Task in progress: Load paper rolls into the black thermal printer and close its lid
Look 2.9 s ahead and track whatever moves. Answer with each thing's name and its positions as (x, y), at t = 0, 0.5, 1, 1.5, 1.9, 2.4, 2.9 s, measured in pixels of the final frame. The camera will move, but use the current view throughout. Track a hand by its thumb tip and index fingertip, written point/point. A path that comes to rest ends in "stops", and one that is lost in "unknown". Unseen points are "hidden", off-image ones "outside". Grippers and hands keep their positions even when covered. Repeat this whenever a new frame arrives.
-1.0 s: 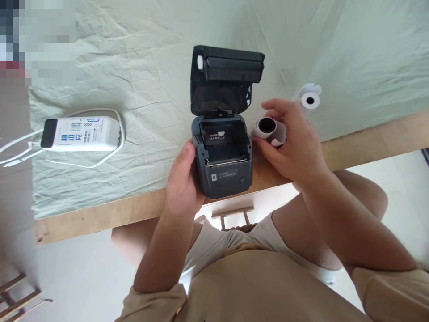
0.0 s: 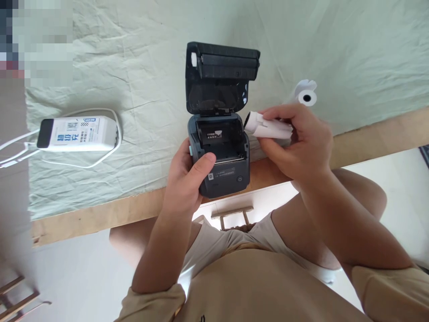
black thermal printer: (220, 146) (219, 136) (218, 141) (220, 143) (223, 152) stops
thin paper roll with wide black core: (267, 127) (231, 141) (227, 150) (229, 151) (233, 172) stops
left hand: (219, 147)/(213, 140) (219, 151)/(214, 138) (211, 145)/(215, 139) (235, 171)/(195, 117) (231, 172)/(194, 118) (218, 137)/(218, 138) (227, 142)/(220, 141)
right hand: (262, 135)/(261, 124) (227, 143)/(226, 140) (238, 154)/(239, 166) (250, 141)/(251, 99) (253, 140)/(239, 105) (231, 144)/(225, 110) (234, 155)/(230, 112)

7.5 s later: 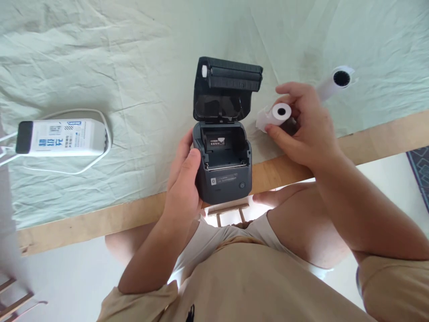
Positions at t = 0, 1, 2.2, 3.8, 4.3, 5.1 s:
black thermal printer: (223, 152) (223, 157) (224, 160) (220, 159) (217, 161) (217, 157)
thick paper roll with narrow core: (275, 116) (236, 141) (233, 176) (224, 179) (224, 179) (242, 154)
left hand: (197, 141)/(204, 128) (210, 145)/(202, 128) (229, 167)/(202, 128) (182, 137)/(205, 131) (190, 134)/(203, 148) (205, 143)/(216, 146)
right hand: (265, 128)/(265, 98) (238, 147)/(236, 141) (270, 127)/(262, 99) (226, 159)/(212, 118) (226, 176)/(217, 123) (249, 153)/(229, 126)

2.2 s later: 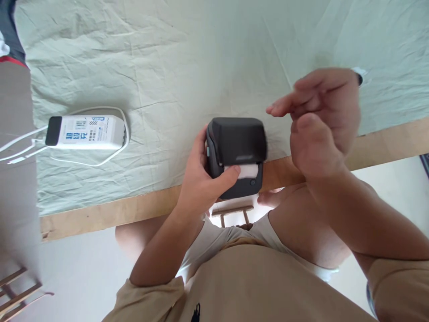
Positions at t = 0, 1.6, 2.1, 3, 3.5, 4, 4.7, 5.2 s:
black thermal printer: (236, 156) (233, 154) (230, 155) (230, 152) (236, 147) stops
thin paper roll with wide black core: (358, 77) (358, 77) (358, 77) (358, 77) (358, 77) (358, 77) (327, 89) (335, 90)
thick paper roll with narrow core: (244, 171) (237, 172) (237, 172) (255, 149) (295, 110) (278, 111) stops
left hand: (241, 161)/(215, 125) (200, 130)/(219, 127) (206, 129)/(217, 143) (221, 137)/(228, 142) (219, 136)/(227, 140) (219, 137)/(227, 139) (219, 136)/(225, 136) (222, 135)/(227, 135)
right hand: (285, 122)/(277, 95) (239, 153)/(226, 115) (238, 170)/(232, 120) (262, 147)/(244, 122) (269, 122)/(274, 112) unknown

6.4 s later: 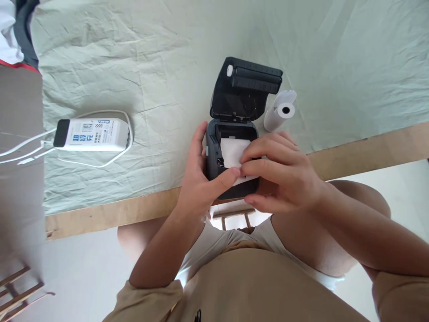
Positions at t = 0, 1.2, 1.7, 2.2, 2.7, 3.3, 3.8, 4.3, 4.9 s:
black thermal printer: (233, 143) (235, 158) (236, 156) (238, 144) (238, 151) stops
thin paper roll with wide black core: (235, 154) (240, 176) (240, 176) (239, 161) (377, 72) (322, 95) (315, 99) stops
left hand: (237, 164)/(209, 123) (220, 137)/(226, 142) (216, 133)/(220, 149) (220, 136)/(228, 146) (223, 137)/(226, 144) (224, 136)/(227, 142) (224, 136)/(227, 140) (225, 137)/(228, 139) (225, 140)/(228, 140)
right hand: (239, 191)/(243, 178) (250, 156)/(277, 166) (259, 151)/(288, 150) (246, 147)/(239, 144) (334, 78)/(349, 75) (297, 107)/(316, 89) (298, 117)/(305, 86) (296, 117)/(302, 84) (311, 123)/(306, 78)

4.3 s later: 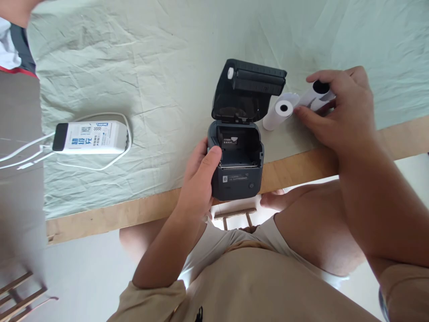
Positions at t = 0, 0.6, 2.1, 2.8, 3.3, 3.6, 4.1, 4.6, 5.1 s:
thick paper roll with narrow core: (278, 112) (278, 112) (278, 112) (278, 112) (278, 112) (278, 112) (278, 112) (276, 123) (276, 124)
right hand: (294, 114)/(299, 81) (310, 120)/(303, 75) (303, 118)/(301, 78) (299, 112)/(303, 91) (303, 114)/(310, 80) (307, 111)/(318, 75) (301, 113)/(310, 88) (271, 138)/(265, 119) (276, 136)/(267, 123)

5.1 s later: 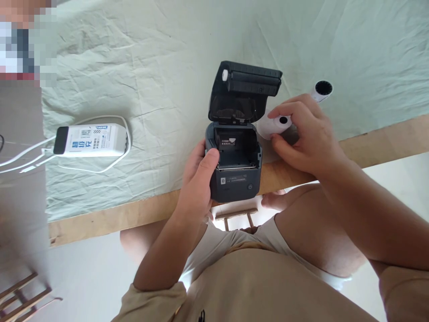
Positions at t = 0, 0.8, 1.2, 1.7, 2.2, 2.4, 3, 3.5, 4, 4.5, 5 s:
black thermal printer: (235, 152) (235, 152) (235, 151) (235, 151) (233, 146) (232, 144) (234, 153) (232, 157) stops
thick paper roll with narrow core: (275, 124) (278, 124) (275, 126) (267, 138) (238, 147) (236, 161) (238, 160) (238, 173) stops
right hand: (275, 137)/(265, 123) (269, 135)/(263, 106) (268, 137)/(256, 113) (261, 147)/(265, 128) (251, 145)/(244, 154) (243, 168)/(244, 178) (281, 132)/(277, 89) (243, 156)/(234, 127) (248, 146)/(234, 125) (245, 148)/(232, 128) (246, 158)/(242, 130)

